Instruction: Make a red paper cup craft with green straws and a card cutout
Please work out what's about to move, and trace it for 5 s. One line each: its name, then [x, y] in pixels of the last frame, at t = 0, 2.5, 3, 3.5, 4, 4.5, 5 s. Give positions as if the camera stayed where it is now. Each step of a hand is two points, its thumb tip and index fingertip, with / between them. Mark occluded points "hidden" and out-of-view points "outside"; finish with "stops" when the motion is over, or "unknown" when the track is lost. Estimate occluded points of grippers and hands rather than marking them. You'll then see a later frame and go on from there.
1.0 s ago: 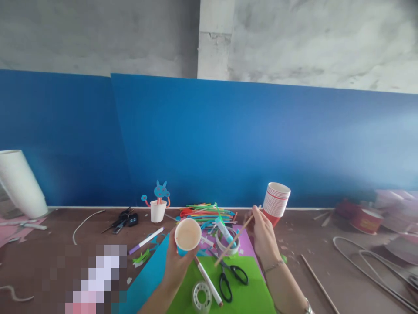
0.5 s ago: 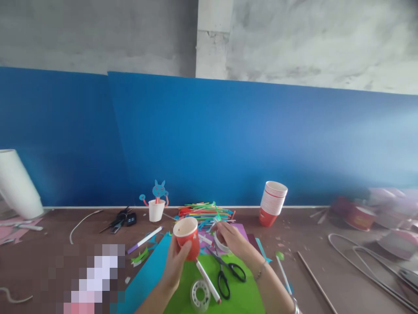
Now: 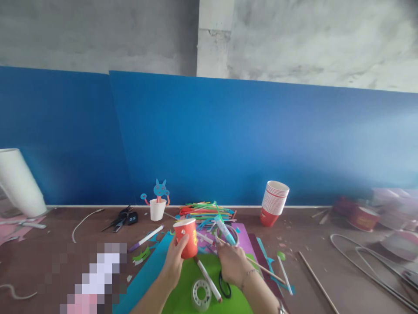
thin wooden stick: [261, 267] [261, 267] [261, 267] [261, 267] [260, 272] [259, 278] [249, 229]
black-handled scissors: [224, 279] [178, 259] [177, 262] [196, 250] [208, 261] stops
right hand: [229, 270]/[216, 251] [189, 260]/[183, 257] [197, 260]/[185, 250] [203, 254]/[195, 251] [240, 257]/[232, 251] [241, 255]/[235, 256] [224, 223]/[217, 226]

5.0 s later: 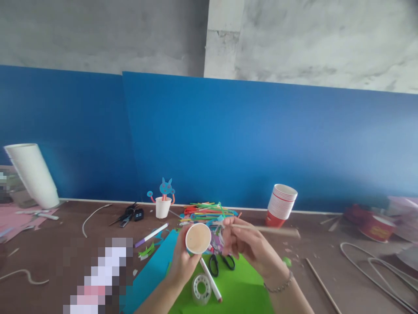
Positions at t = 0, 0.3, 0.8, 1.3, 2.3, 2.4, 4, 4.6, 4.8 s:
red paper cup: [198, 239] [203, 245] [201, 245] [202, 247] [169, 220] [165, 217] [194, 231] stops
thin wooden stick: [263, 229] [232, 225] [223, 240] [224, 246] [174, 208] [203, 241] [228, 215] stops
left hand: [202, 245]/[193, 226] [207, 252]/[199, 231] [207, 252]/[198, 230] [208, 254]/[201, 235] unknown
right hand: [230, 223]/[223, 226] [214, 234]/[213, 237] [213, 235]/[215, 246] [210, 244]/[210, 253] [207, 251]/[210, 268] [220, 257]/[230, 276] [204, 244]/[201, 230] stops

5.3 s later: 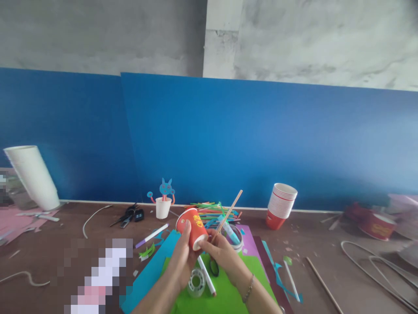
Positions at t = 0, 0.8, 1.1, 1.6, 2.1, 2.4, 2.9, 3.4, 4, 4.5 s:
red paper cup: [193, 229] [193, 229] [192, 228] [201, 242] [199, 240] [198, 241] [198, 241] [193, 234] [187, 225] [194, 228]
thin wooden stick: [227, 215] [226, 215] [237, 207] [215, 236] [223, 240] [223, 240] [219, 241] [216, 245] [237, 221] [253, 203]
left hand: [193, 221]/[202, 230] [191, 220]/[204, 229] [202, 231]/[191, 221] [210, 246]/[200, 227] stops
right hand: [197, 240]/[197, 237] [198, 241]/[198, 239] [219, 222]/[218, 231] [211, 234]/[210, 240] [211, 236]/[209, 247] [212, 236]/[210, 247] [211, 237]/[208, 248] [208, 241]/[208, 246] [209, 248]/[202, 243] [241, 218]/[238, 225]

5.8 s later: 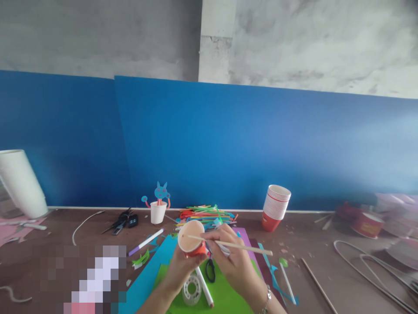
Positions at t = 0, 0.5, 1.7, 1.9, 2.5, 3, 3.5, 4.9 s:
red paper cup: [193, 239] [192, 237] [226, 297] [221, 285] [211, 261] [205, 267] [207, 253] [201, 251]
thin wooden stick: [230, 244] [219, 247] [228, 238] [249, 228] [226, 242] [223, 250] [221, 230] [213, 232]
left hand: [207, 252]/[202, 231] [205, 248]/[199, 231] outside/[238, 295] unknown
right hand: [210, 241]/[201, 239] [216, 240]/[213, 240] [239, 213]/[232, 229] [243, 210]/[242, 222] [224, 249]/[225, 254] [217, 254]/[219, 260] [215, 238]/[216, 244] [213, 251]/[214, 252]

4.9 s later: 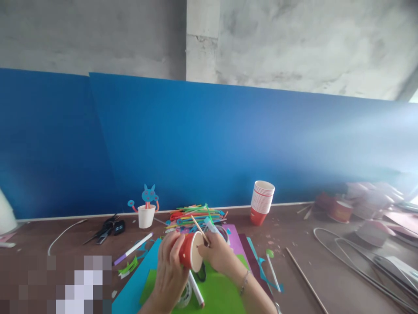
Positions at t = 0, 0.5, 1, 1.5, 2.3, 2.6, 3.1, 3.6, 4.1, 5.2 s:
red paper cup: [191, 251] [190, 251] [189, 248] [182, 239] [185, 241] [187, 245] [186, 245] [167, 232] [163, 231] [162, 234]
thin wooden stick: [201, 231] [200, 228] [202, 228] [205, 227] [245, 232] stops
bunch of green straws: [195, 209] [195, 209] [195, 209] [195, 209] [195, 209] [195, 209] [195, 209] [195, 209] [195, 209] [187, 239]
left hand: [186, 249]/[182, 236] [187, 252]/[183, 238] [185, 251]/[179, 236] [185, 245]/[175, 229] [193, 251]/[183, 227] [193, 252]/[186, 231] [187, 252]/[185, 234] [179, 235]/[167, 226] [171, 232]/[148, 221] [195, 225]/[198, 230]

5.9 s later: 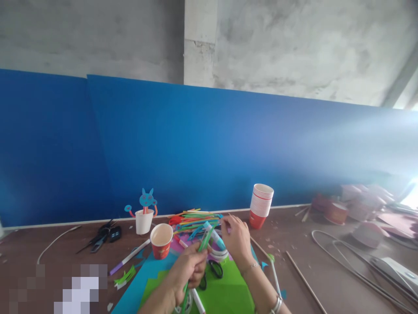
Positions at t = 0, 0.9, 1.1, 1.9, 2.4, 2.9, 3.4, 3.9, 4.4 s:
bunch of green straws: [197, 259] [197, 253] [198, 251] [208, 257] [202, 259] [199, 257] [197, 266] [197, 261] [198, 260]
left hand: [211, 248]/[210, 251] [206, 243]/[205, 248] [205, 239]/[204, 244] [213, 251]/[215, 254] [207, 241]/[210, 246] [207, 241]/[208, 247] [204, 246]/[205, 251] [206, 241]/[207, 246] [207, 240]/[207, 246]
right hand: [223, 221]/[219, 224] [236, 223]/[233, 228] [221, 223]/[220, 231] [212, 224]/[216, 235] [204, 232]/[204, 241] [208, 230]/[207, 238] [216, 227]/[211, 229] [225, 235]/[225, 237] [209, 230]/[200, 231]

